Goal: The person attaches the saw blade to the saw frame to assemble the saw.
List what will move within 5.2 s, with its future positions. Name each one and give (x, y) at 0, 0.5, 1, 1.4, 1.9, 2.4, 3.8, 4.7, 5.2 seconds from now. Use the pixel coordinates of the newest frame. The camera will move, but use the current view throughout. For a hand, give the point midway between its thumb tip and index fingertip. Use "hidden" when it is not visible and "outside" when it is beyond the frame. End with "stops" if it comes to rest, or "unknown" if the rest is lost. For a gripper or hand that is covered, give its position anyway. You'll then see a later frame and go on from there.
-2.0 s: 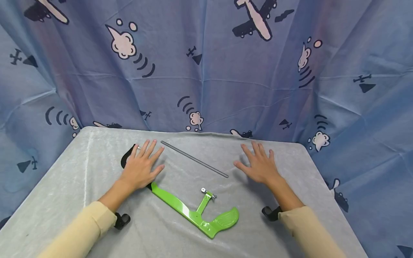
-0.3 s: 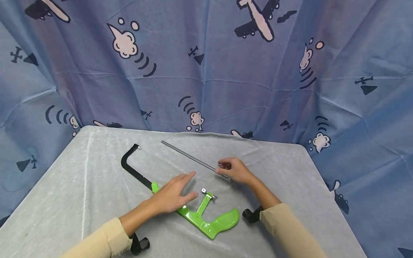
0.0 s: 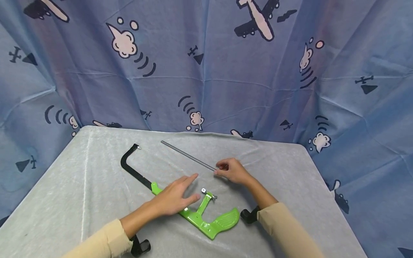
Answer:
thin metal saw blade: (195, 159) (194, 159) (194, 159) (194, 159) (193, 159) (192, 160) (186, 162) (174, 164) (171, 165)
left hand: (205, 184) (209, 189) (211, 192) (211, 193) (212, 195) (211, 196) (212, 206) stops
right hand: (222, 169) (223, 171) (223, 171) (223, 171) (224, 171) (220, 170) (210, 175) (200, 176) (198, 177)

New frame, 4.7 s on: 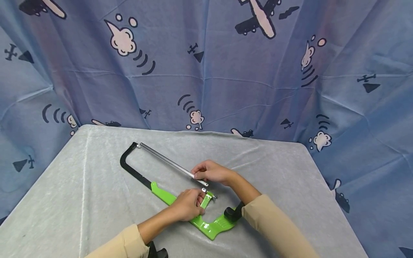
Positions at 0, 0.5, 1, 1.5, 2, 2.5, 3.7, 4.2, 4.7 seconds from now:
right hand: (200, 176) (198, 177) (198, 178) (199, 179) (198, 181) (199, 181) (199, 181) (200, 181) (215, 184)

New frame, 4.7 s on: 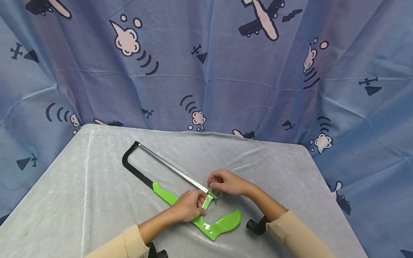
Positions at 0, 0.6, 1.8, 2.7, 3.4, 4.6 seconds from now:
right hand: (216, 185) (226, 198) (225, 197) (225, 206) (225, 205) (225, 199)

